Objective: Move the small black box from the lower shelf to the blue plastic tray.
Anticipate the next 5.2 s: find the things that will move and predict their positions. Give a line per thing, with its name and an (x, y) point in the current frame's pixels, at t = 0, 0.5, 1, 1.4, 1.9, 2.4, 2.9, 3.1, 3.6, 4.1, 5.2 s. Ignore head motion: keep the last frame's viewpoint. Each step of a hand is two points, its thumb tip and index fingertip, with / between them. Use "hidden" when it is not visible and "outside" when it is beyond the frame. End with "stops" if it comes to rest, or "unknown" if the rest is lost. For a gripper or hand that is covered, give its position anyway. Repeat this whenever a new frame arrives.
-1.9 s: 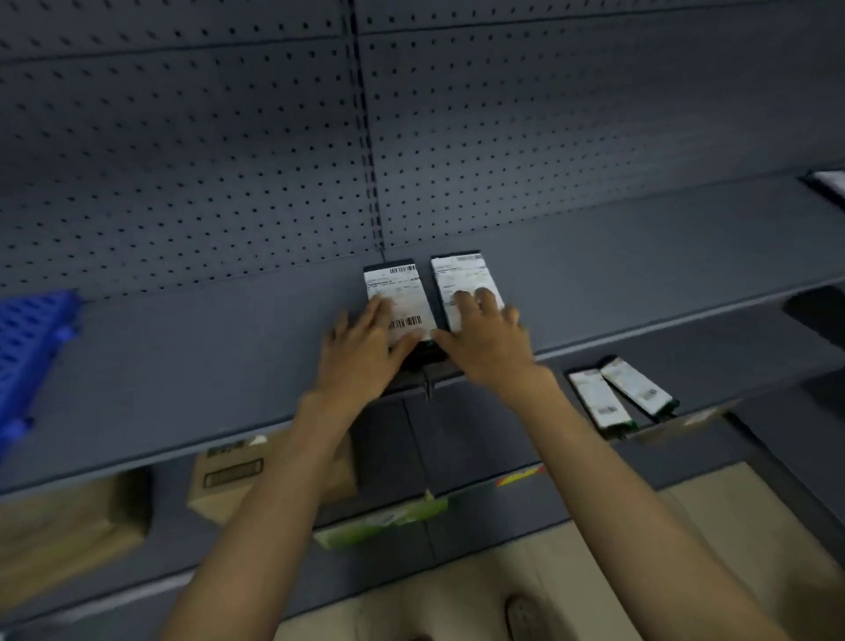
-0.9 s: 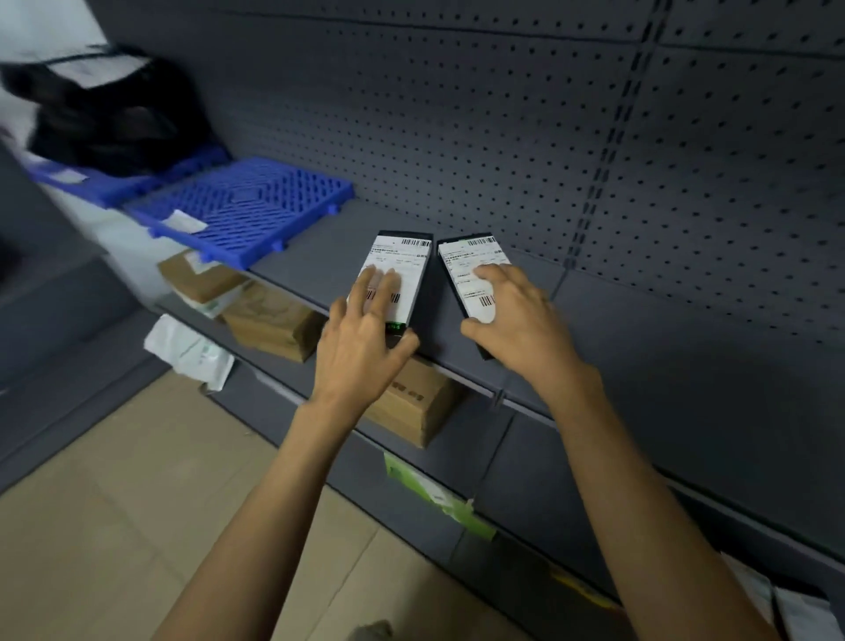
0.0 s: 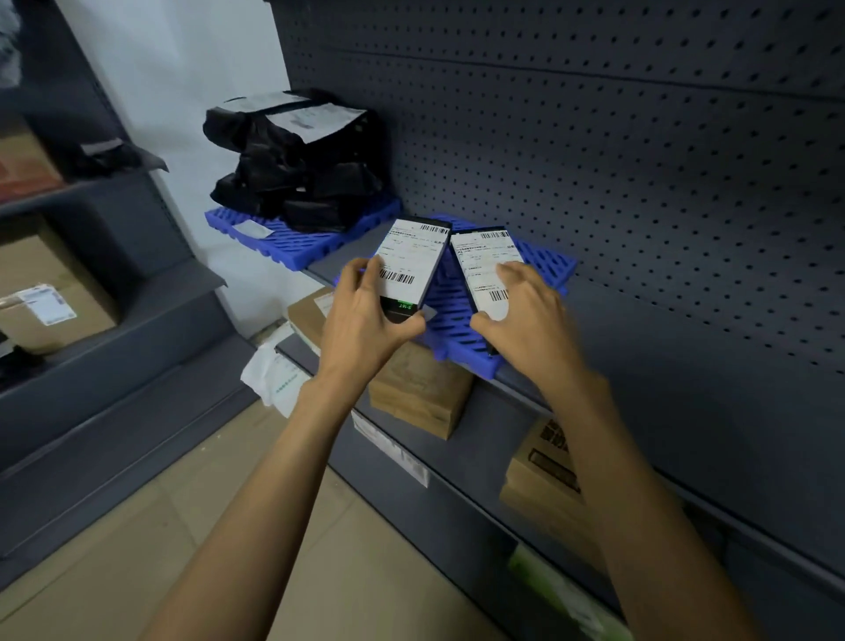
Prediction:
small black box with white label: (409, 267) (431, 240) (437, 238) (426, 250) stops
small black box with white label: (491, 275) (494, 260) (499, 259) (494, 267) stops
left hand: (423, 312)/(378, 255) (431, 258)/(410, 224) (434, 269)/(434, 239) (494, 355)/(528, 336) outside unknown
right hand: (476, 312)/(502, 262) (473, 272)/(496, 244) (478, 269)/(496, 254) (531, 463)/(566, 445) outside unknown

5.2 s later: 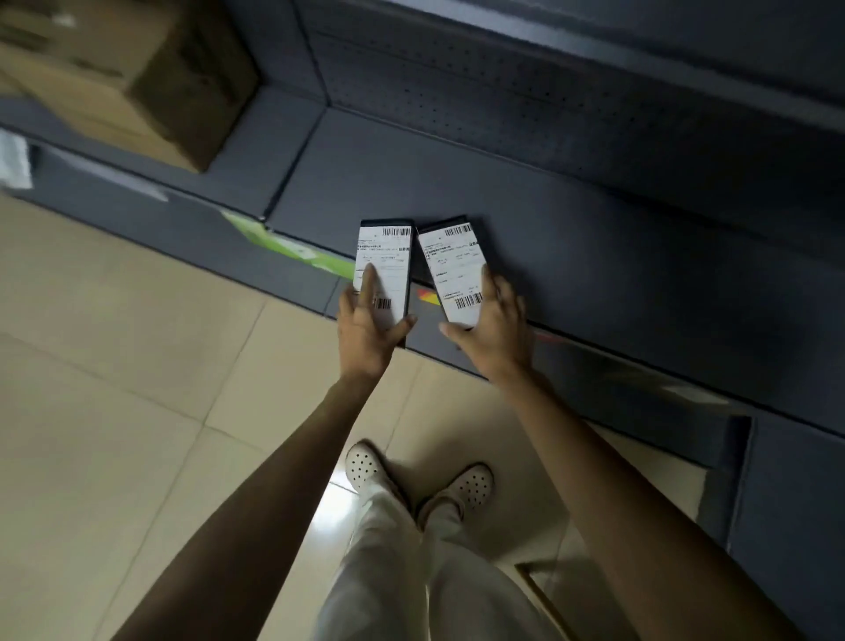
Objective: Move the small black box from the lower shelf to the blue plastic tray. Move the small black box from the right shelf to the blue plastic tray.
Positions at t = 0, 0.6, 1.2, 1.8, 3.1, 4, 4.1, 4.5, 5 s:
small black box with white label: (383, 274) outside outside outside outside outside stops
small black box with white label: (456, 271) (15, 235) outside outside outside outside stops
left hand: (414, 316)/(367, 265) outside unknown
right hand: (443, 324)/(490, 263) outside unknown

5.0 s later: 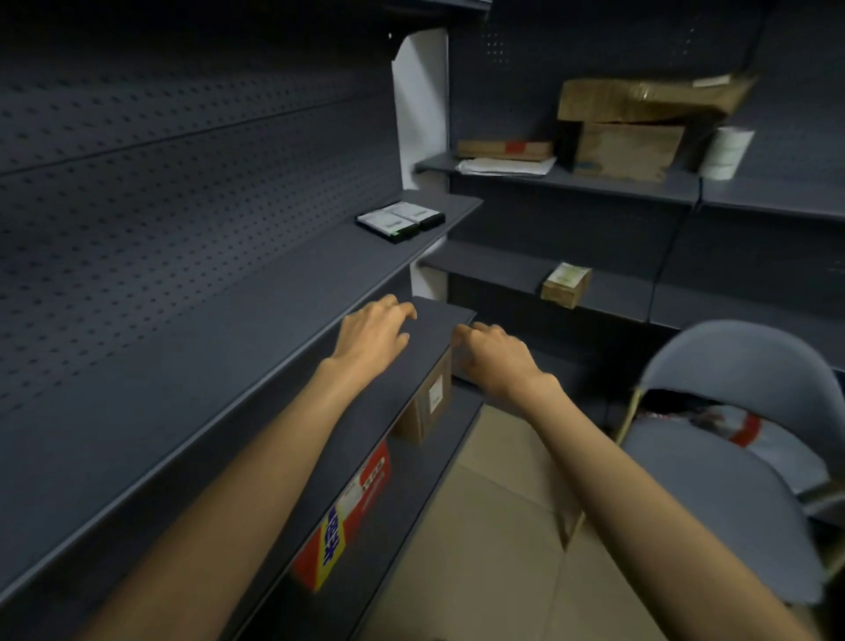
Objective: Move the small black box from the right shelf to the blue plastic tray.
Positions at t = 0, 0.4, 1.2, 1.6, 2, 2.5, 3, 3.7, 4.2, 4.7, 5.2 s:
small black box with white label: (387, 225) (387, 225) (379, 228) (358, 232) (314, 259) (178, 424) hidden hidden hidden hidden hidden
small black box with white label: (415, 214) (415, 214) (414, 209) (402, 209) (357, 232) (225, 330) outside hidden hidden hidden hidden
left hand: (406, 331)/(411, 310) (436, 254)/(441, 240) (423, 221)/(403, 215) (399, 227)/(381, 216) (367, 254)/(346, 241) (272, 393)/(226, 390) unknown
right hand: (462, 357)/(457, 336) (485, 264)/(484, 252) (429, 223)/(426, 204) (415, 218)/(406, 203) (381, 242)/(364, 224) (281, 339)/(236, 314) outside unknown

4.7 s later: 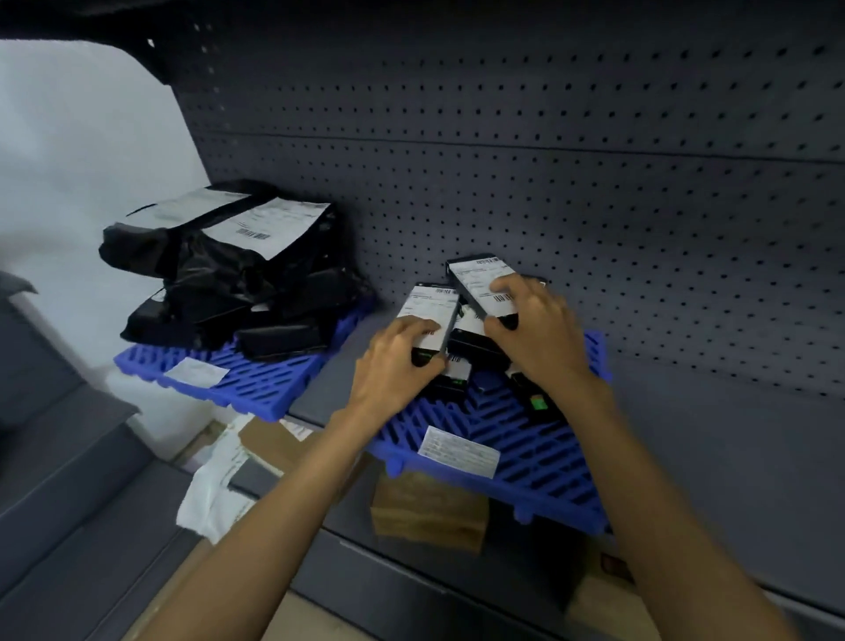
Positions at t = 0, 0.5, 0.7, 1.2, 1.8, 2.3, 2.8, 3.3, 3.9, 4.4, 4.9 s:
small black box with white label: (535, 397) (535, 397) (535, 397) (535, 397) (535, 397) (535, 397) (535, 397) (561, 403) (537, 396) stops
small black box with white label: (475, 330) (475, 330) (475, 330) (475, 330) (530, 310) (534, 309) (537, 316) (552, 325) (561, 321) (542, 317) (534, 317)
small black box with white label: (517, 350) (517, 350) (517, 350) (517, 350) (517, 350) (513, 348) (524, 363) (557, 381) (535, 372) stops
small black box with white label: (428, 319) (444, 331) (435, 360) stops
small black box with white label: (487, 288) (465, 289) (440, 302) (440, 301) (455, 306) (445, 307) stops
left hand: (442, 352)/(437, 322) (440, 350)/(430, 310) (417, 325)/(423, 296) (422, 308)/(430, 293) (430, 318)/(429, 295) (519, 346)/(513, 317) (529, 398)/(531, 333) (556, 423)/(554, 352) (513, 398)/(536, 342) (516, 385)/(527, 338) (505, 390)/(525, 321)
right hand: (489, 319)/(494, 291) (462, 316)/(474, 291) (423, 329)/(443, 306) (417, 346)/(435, 299) (480, 351)/(489, 296) (520, 390)/(523, 322) (572, 389)/(543, 336) (591, 412)/(564, 347) (564, 390)/(543, 340) (547, 389)/(535, 340) (543, 392)/(532, 335)

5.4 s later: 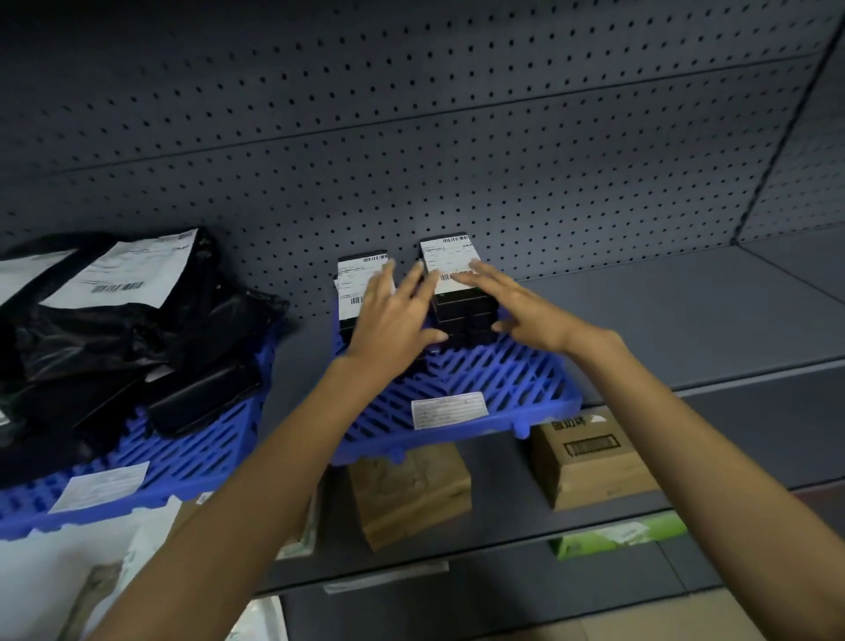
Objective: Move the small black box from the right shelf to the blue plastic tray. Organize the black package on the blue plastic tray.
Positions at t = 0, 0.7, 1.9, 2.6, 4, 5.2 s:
small black box with white label: (383, 342) (383, 339) (405, 334) stops
small black box with white label: (362, 287) (375, 292) (396, 287) stops
black plastic package with white label: (26, 280) (26, 280) (26, 280) (26, 280) outside outside
black plastic package with white label: (116, 297) (116, 297) (116, 297) (116, 297) (107, 274) (137, 275)
left hand: (448, 329)/(433, 262) (380, 357)/(365, 301) (398, 359)/(384, 297) (389, 338)/(386, 289) outside outside
right hand: (513, 327)/(459, 275) (417, 328)/(381, 298) (424, 290)/(409, 278) (450, 293)/(443, 274) (99, 320)/(54, 283) (156, 317)/(110, 242)

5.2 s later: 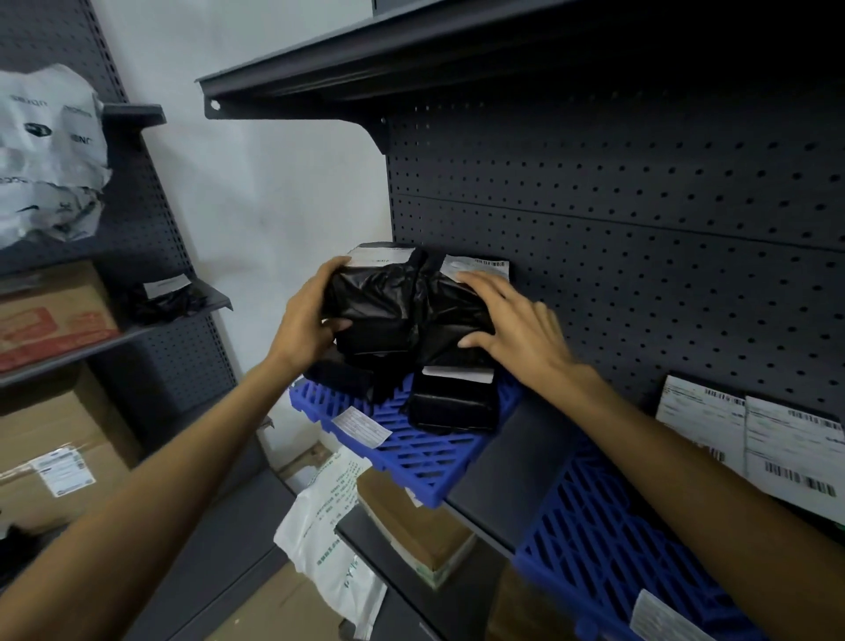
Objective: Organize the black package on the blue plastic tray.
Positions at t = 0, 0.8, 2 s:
black plastic package with white label: (372, 291) (353, 292) (359, 282)
black plastic package with white label: (465, 299) (426, 307) (421, 305)
left hand: (342, 323)/(347, 260) (350, 363)/(338, 323) (343, 333)/(307, 275)
right hand: (458, 337)/(464, 269) (423, 416)/(425, 300) (410, 364)/(450, 288)

